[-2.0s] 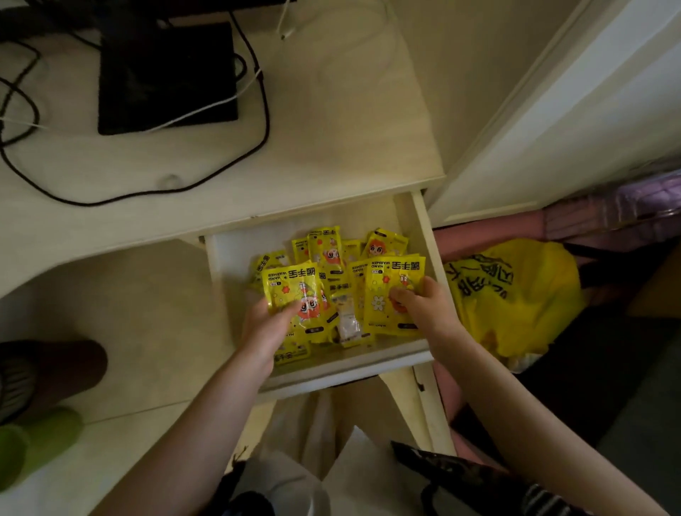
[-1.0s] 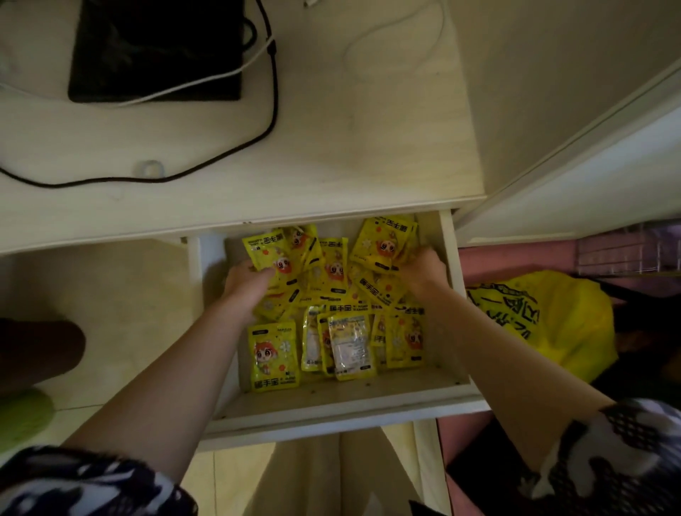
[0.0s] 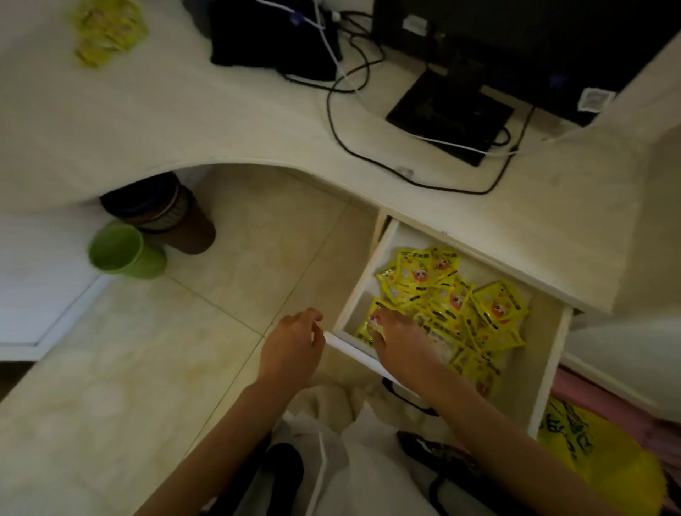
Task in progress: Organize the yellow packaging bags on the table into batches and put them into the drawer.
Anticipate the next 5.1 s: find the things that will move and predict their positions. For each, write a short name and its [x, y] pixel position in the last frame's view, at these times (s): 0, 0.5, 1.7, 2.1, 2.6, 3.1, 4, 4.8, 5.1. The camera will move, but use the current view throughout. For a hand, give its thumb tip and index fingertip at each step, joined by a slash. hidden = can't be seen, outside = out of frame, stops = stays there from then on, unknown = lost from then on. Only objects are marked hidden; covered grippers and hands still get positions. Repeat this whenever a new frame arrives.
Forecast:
bunch of yellow packets: hidden hidden outside outside outside outside [77, 44] [79, 82] [72, 80]
bunch of yellow packets: hidden hidden [124, 27] [124, 27] [124, 27] [124, 27] [126, 80] [134, 90] [134, 90]
left hand: [318, 324]/[321, 311] [144, 327]/[153, 315] [56, 126]/[62, 128] [48, 89]/[55, 92] [65, 48]/[70, 50] [89, 14]/[83, 4] [91, 56]/[82, 37] [67, 75]/[55, 72] [67, 73]/[53, 75]
right hand: [374, 328]/[374, 313] [222, 314]/[228, 305] [100, 94]/[107, 94] [99, 62]/[108, 63] [111, 31]/[119, 31] outside [100, 54]/[109, 35] [116, 51]/[131, 36] [124, 48]/[137, 37]

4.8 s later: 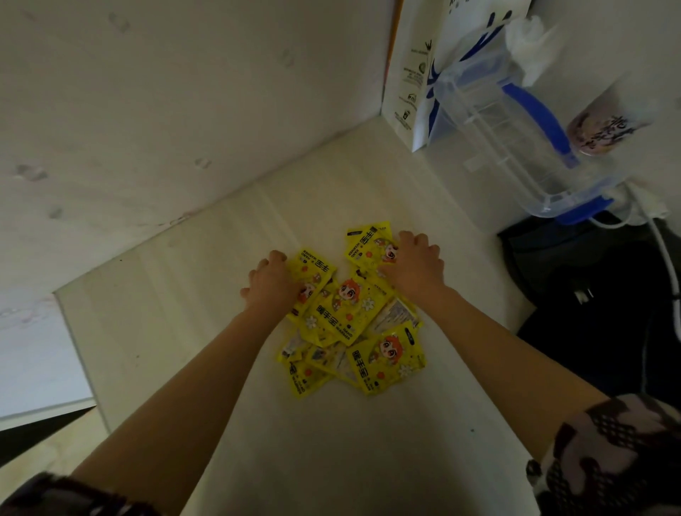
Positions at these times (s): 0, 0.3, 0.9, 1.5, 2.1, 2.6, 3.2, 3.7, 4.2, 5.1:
bunch of yellow packets: [305, 279] [299, 275] [277, 278] [334, 296] [350, 295] [347, 258] [366, 247] [385, 251] [383, 252] [318, 354]
bunch of yellow packets: [386, 356] [386, 356] [386, 356] [382, 372] [391, 378] [404, 333] [394, 320] [406, 320] [404, 320] [425, 383]
left hand: [300, 281]/[283, 259] [302, 280]/[279, 263] [294, 281]/[280, 274] [366, 307]/[346, 288] [354, 299]/[334, 288] [360, 262]/[341, 249] [377, 250]/[365, 244] [392, 258]/[368, 245] [391, 259]/[377, 250] [327, 358]/[319, 343]
right hand: [378, 267]/[402, 240] [389, 268]/[410, 248] [411, 321]/[416, 311] [406, 387]/[391, 358] [400, 376]/[398, 355] [411, 333]/[413, 307] [402, 317]/[408, 317] [415, 318]/[417, 305] [413, 317]/[409, 287] [438, 383]/[449, 387]

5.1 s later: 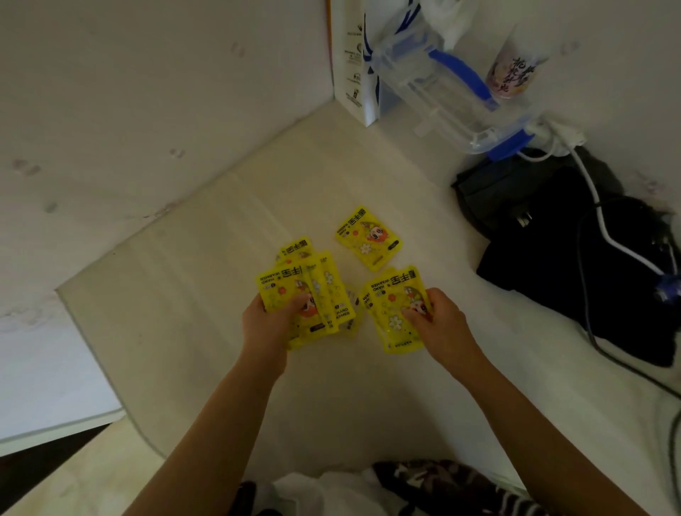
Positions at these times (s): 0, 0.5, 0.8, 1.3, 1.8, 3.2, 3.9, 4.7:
bunch of yellow packets: [301, 299] [254, 397] [267, 445] outside outside outside outside outside
bunch of yellow packets: [397, 309] [341, 424] [366, 491] outside outside outside outside outside
left hand: [308, 297]/[300, 288] [253, 403]/[252, 390] [266, 456]/[266, 443] outside outside outside outside outside
right hand: [407, 305]/[417, 307] [344, 430]/[355, 434] [371, 510]/[377, 515] outside outside outside outside outside

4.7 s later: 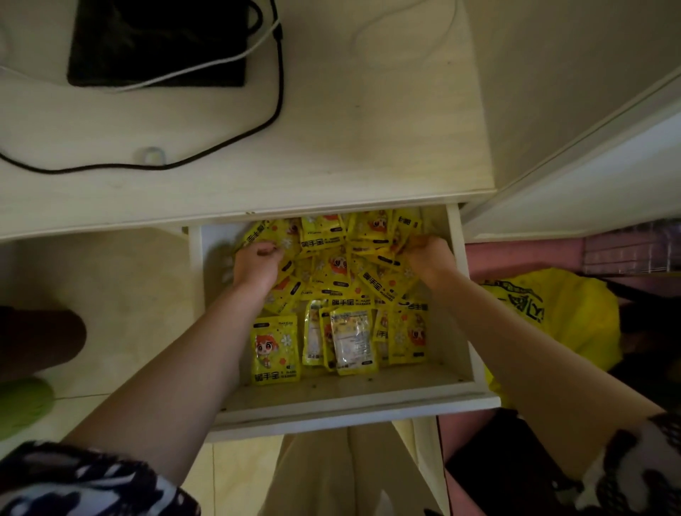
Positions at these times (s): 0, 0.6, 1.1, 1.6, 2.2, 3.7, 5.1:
bunch of yellow packets: [275, 243] [263, 252] [263, 252] [263, 252] [263, 252] hidden hidden
left hand: [282, 249]/[277, 242] [250, 360]/[250, 342] outside/[116, 504] outside outside outside outside
right hand: [404, 249]/[401, 256] [377, 338]/[370, 322] [222, 455]/[219, 427] outside outside outside outside

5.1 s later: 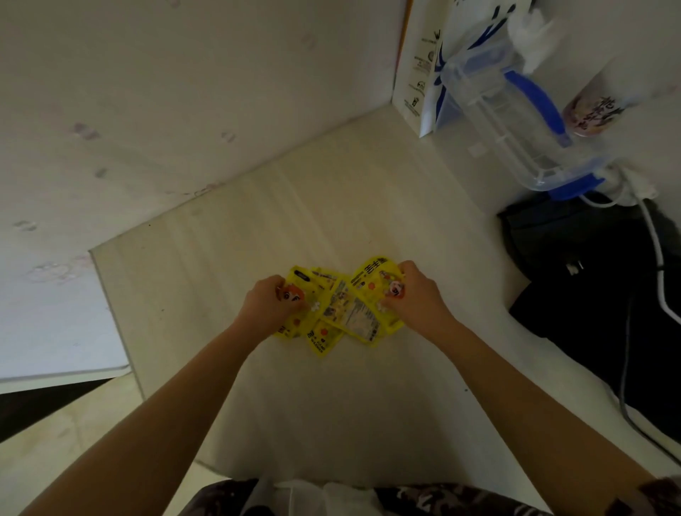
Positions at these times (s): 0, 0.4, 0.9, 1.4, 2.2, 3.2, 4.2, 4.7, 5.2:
bunch of yellow packets: [300, 301] [309, 301] [285, 306] [271, 332] [283, 345] [269, 432] outside outside outside
bunch of yellow packets: [380, 293] [360, 308] [375, 317] [344, 318] [339, 317] [357, 460] outside outside outside
left hand: [306, 305]/[291, 300] [314, 299]/[303, 302] [288, 301]/[279, 299] [274, 329]/[270, 322] [290, 342]/[283, 332] [267, 433]/[270, 417] outside outside outside
right hand: [381, 300]/[393, 276] [362, 304]/[371, 289] [378, 314]/[391, 301] [345, 320]/[342, 311] [345, 317]/[337, 312] [363, 463]/[359, 451] outside outside outside

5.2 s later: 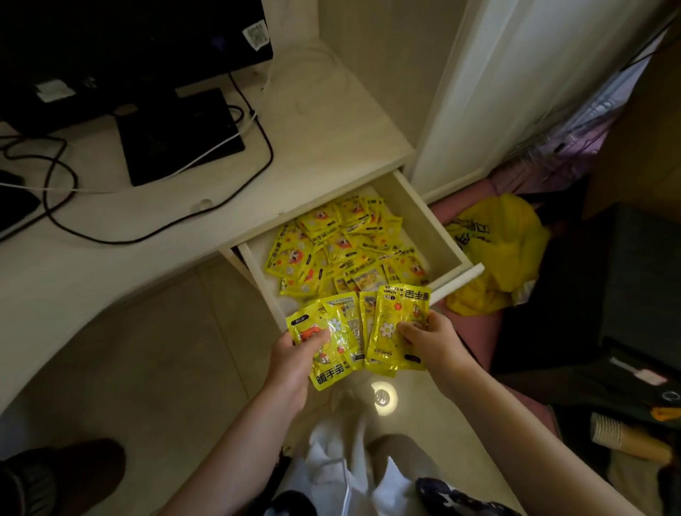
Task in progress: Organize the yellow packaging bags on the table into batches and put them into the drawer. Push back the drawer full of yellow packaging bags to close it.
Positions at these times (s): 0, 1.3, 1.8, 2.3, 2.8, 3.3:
white wooden drawer: [351, 255] [351, 255] [351, 255] [351, 255] [337, 232] [326, 216]
bunch of yellow packets: [327, 339] [341, 300] [341, 299] [341, 299] [341, 299] hidden
bunch of yellow packets: [396, 328] [382, 267] [382, 267] [382, 267] [382, 267] hidden
left hand: [330, 333]/[323, 327] [331, 314]/[325, 309] [348, 341]/[356, 343] [341, 343]/[343, 344] [306, 282]/[309, 283] [289, 243]/[289, 242]
right hand: [398, 323]/[396, 315] [410, 258]/[403, 264] [446, 273]/[440, 281] [452, 285]/[447, 287] [411, 234]/[408, 236] [387, 201]/[381, 197]

